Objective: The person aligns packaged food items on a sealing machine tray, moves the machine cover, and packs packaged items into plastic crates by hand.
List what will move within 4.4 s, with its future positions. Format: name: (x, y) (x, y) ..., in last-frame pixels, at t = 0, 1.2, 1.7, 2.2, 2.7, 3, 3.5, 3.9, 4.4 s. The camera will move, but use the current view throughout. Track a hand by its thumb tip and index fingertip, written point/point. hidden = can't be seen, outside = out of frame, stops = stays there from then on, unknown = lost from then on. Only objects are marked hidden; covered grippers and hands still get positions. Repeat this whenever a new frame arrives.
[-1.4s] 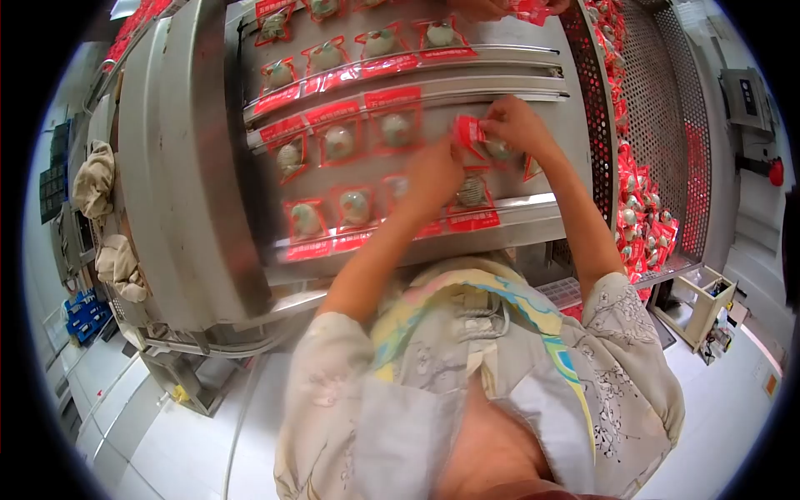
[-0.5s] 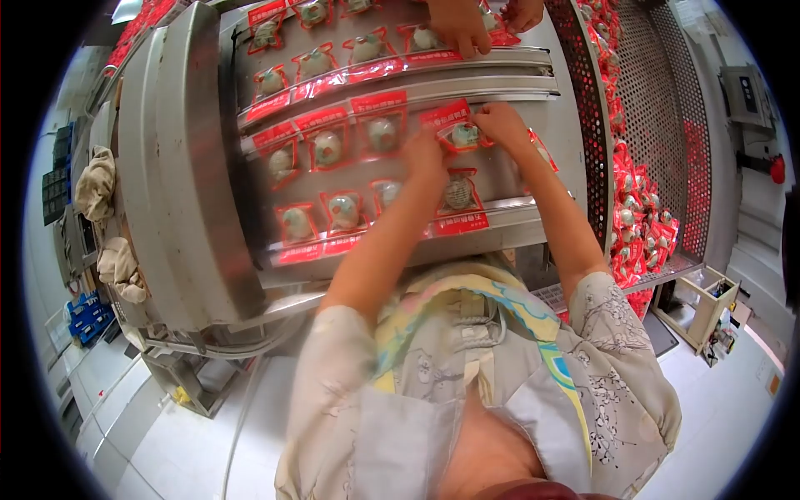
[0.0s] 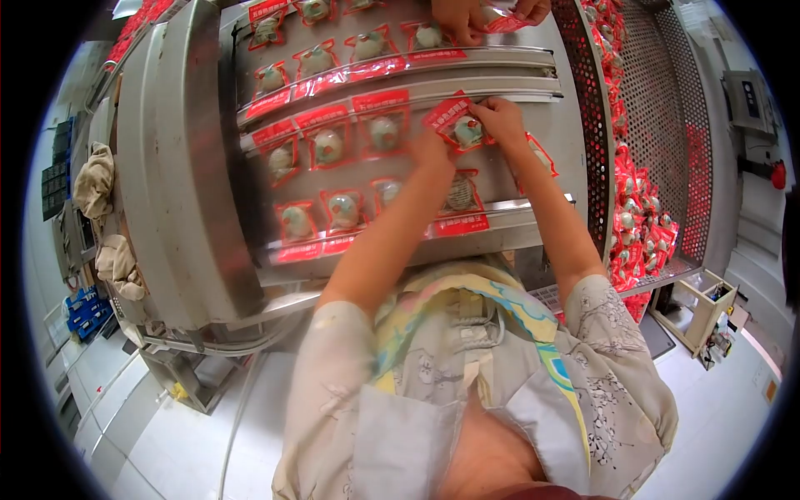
red-topped egg packet: (462, 129) (446, 121) stops
red-topped egg packet: (540, 157) (532, 158) (530, 136) (515, 131) (526, 114) (513, 108) (506, 124) hidden hidden
left hand: (429, 122)/(430, 121) (513, 153)/(503, 141) (523, 120)/(526, 125) (489, 117)/(493, 120) (526, 138)/(535, 111) (515, 135)/(523, 112) (537, 203)/(540, 167) (368, 370)/(340, 373) (353, 434)/(354, 438)
right hand: (472, 104)/(476, 113) (540, 136)/(537, 138) (549, 118)/(539, 124) (528, 105)/(527, 115) (537, 83)/(547, 72) (515, 75)/(521, 76) (516, 96)/(516, 74) (473, 164)/(468, 141) (378, 341)/(369, 332)

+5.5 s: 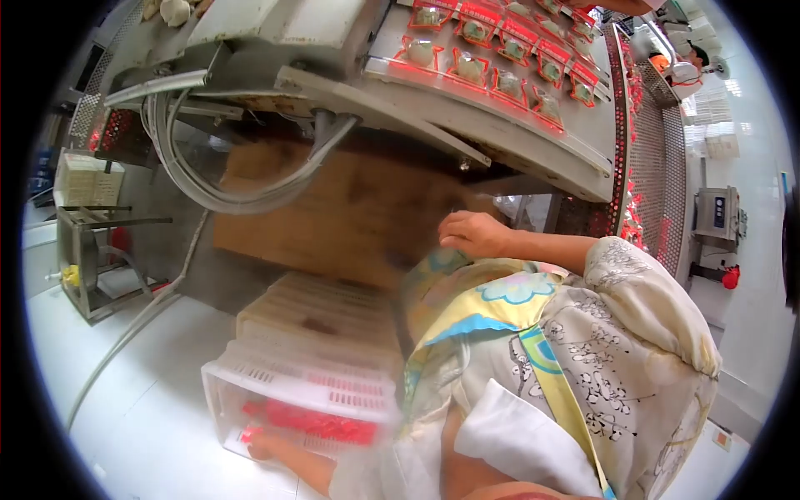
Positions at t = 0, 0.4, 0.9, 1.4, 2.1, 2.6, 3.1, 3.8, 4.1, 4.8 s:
red-topped egg packet: (250, 437) (256, 230) (579, 120) (587, 126) (566, 125) (566, 135) (570, 132) (577, 130) stops
left hand: (251, 434)/(251, 438) (275, 262)/(251, 258) (591, 114)/(584, 116) (608, 124)/(601, 124) (568, 128)/(566, 111) (563, 126)/(562, 105) (591, 150)/(598, 148) (579, 145)/(582, 145) (578, 163)/(584, 158) (494, 228)/(482, 213)
right hand: (446, 244)/(446, 238) (447, 208)/(423, 206) (609, 116)/(594, 111) (611, 130)/(594, 129) (586, 144)/(590, 145) (591, 143)/(588, 147) (585, 114)/(583, 118) (597, 159)/(596, 153) (593, 155)/(595, 147) (582, 158)/(582, 152)

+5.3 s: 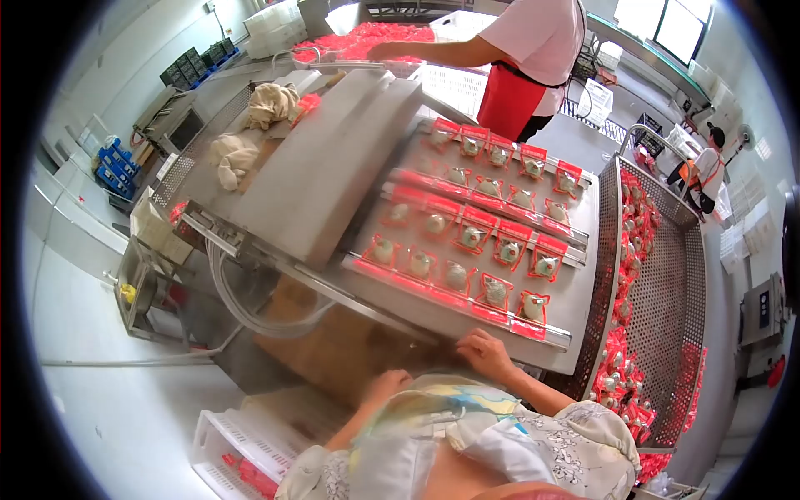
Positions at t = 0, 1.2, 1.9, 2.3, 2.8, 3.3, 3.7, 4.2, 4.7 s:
steel sealing machine cover: (312, 162) (304, 167) (355, 132) (455, 172) (480, 224) (479, 219) (461, 200) stops
left hand: (410, 382)/(408, 381) (228, 318)/(226, 314) (177, 265)/(168, 242) (313, 285)/(299, 284) (393, 337)/(391, 332) (345, 362)/(352, 331) (235, 266)/(228, 246) (224, 196)/(214, 181) (244, 186)/(246, 176)
right hand: (462, 351)/(462, 346) (225, 255)/(227, 240) (228, 271)/(244, 251) (427, 372)/(440, 349) (478, 378)/(492, 366) (500, 381)/(510, 370) (260, 285)/(267, 262) (277, 219)/(302, 202) (277, 195)/(291, 188)

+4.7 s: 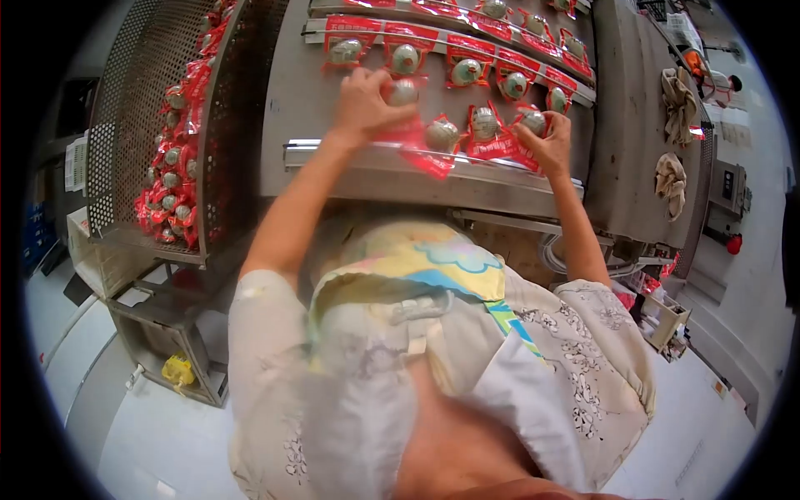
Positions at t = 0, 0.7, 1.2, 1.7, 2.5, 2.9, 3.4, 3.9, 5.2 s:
bunch of sealed red egg packets: (444, 132) (423, 95) (155, 191) (160, 194) hidden hidden hidden hidden hidden
bunch of sealed red egg packets: (466, 69) (466, 69) (466, 69) (466, 69) (466, 69) (467, 74) (467, 72) (299, 72) (150, 215)
left hand: (410, 109)/(389, 82) (374, 70)/(391, 68) (123, 187)/(134, 181) (138, 204)/(127, 209) (366, 71)/(350, 28) (434, 83)/(429, 48) (408, 54)/(424, 59) (223, 91)/(250, 88) (146, 219)/(133, 219)
right hand: (517, 127)/(543, 117) (435, 66)/(419, 63) (124, 177)/(136, 178) (144, 197)/(134, 175) (540, 88)/(582, 98) (493, 83)/(530, 73) (518, 85)/(524, 73) (325, 53)/(313, 49) (168, 244)/(152, 231)

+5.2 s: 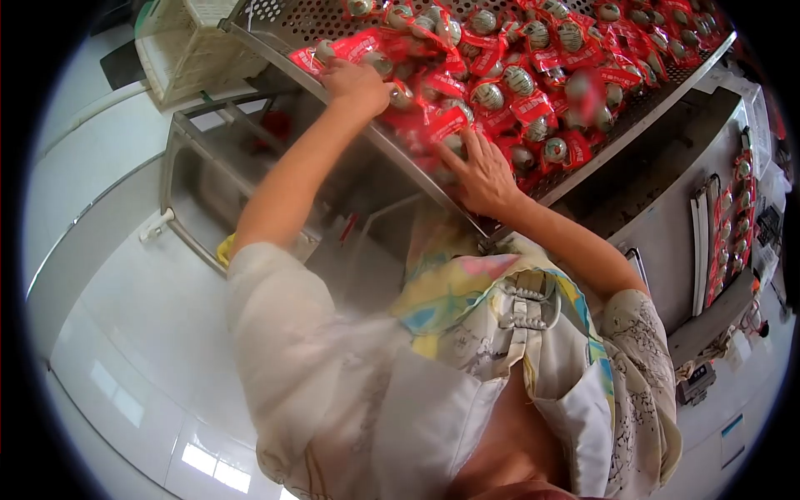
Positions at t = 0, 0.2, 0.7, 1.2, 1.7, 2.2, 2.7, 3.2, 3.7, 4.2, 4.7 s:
bunch of sealed red egg packets: (394, 85) (392, 84) (384, 75) (389, 82) (416, 89) (416, 89) hidden hidden hidden hidden hidden
bunch of loose red egg packets: hidden hidden hidden hidden hidden hidden hidden (487, 405) (487, 405) (478, 391) (482, 386)
left hand: (389, 87)/(354, 62) (382, 75)/(370, 38) (370, 79)/(365, 47) (376, 61)/(371, 54) (384, 105)/(377, 86) (594, 334)/(614, 334) (567, 377)/(576, 377) (570, 367)/(575, 369) (541, 395)/(544, 397) (486, 406)/(496, 407) (497, 393)/(512, 394)
right hand: (453, 182)/(442, 145) (444, 174)/(425, 144) (404, 124)/(398, 97) (425, 147)/(420, 130) (579, 305)/(589, 293) (586, 465)/(601, 466) outside outside (495, 451)/(493, 451) (461, 389)/(459, 386) (467, 392)/(467, 393)

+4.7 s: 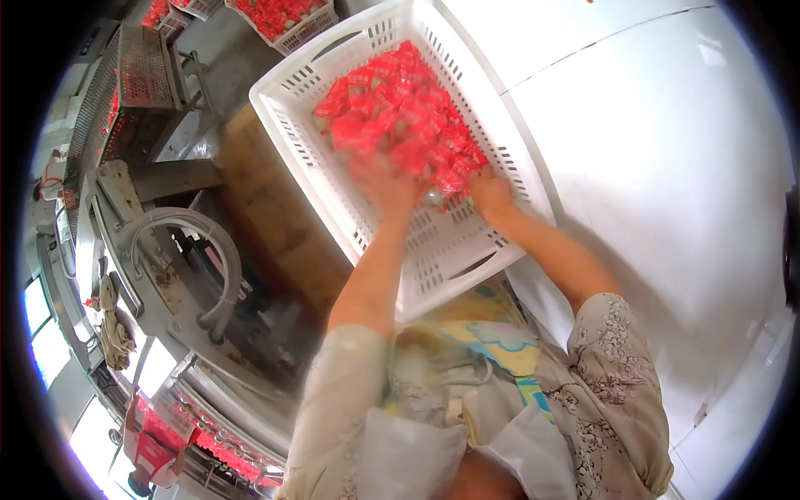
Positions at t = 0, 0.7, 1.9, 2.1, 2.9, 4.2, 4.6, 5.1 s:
bunch of loose red egg packets: (440, 182) (427, 166) (322, 235) (206, 369) (228, 423) (230, 417) stops
left hand: (406, 170)/(364, 159) (430, 169)/(401, 150) (273, 254)/(254, 240) (197, 386)/(182, 387) (230, 436)/(231, 440) (282, 457)/(279, 454) (292, 463)/(291, 458) (298, 468)/(298, 464)
right hand: (478, 191)/(479, 180) (430, 185)/(454, 151) (328, 237)/(315, 234) (195, 383)/(187, 387) (221, 428)/(217, 430) (274, 462)/(269, 459) (284, 465)/(285, 462) (281, 460)/(285, 454)

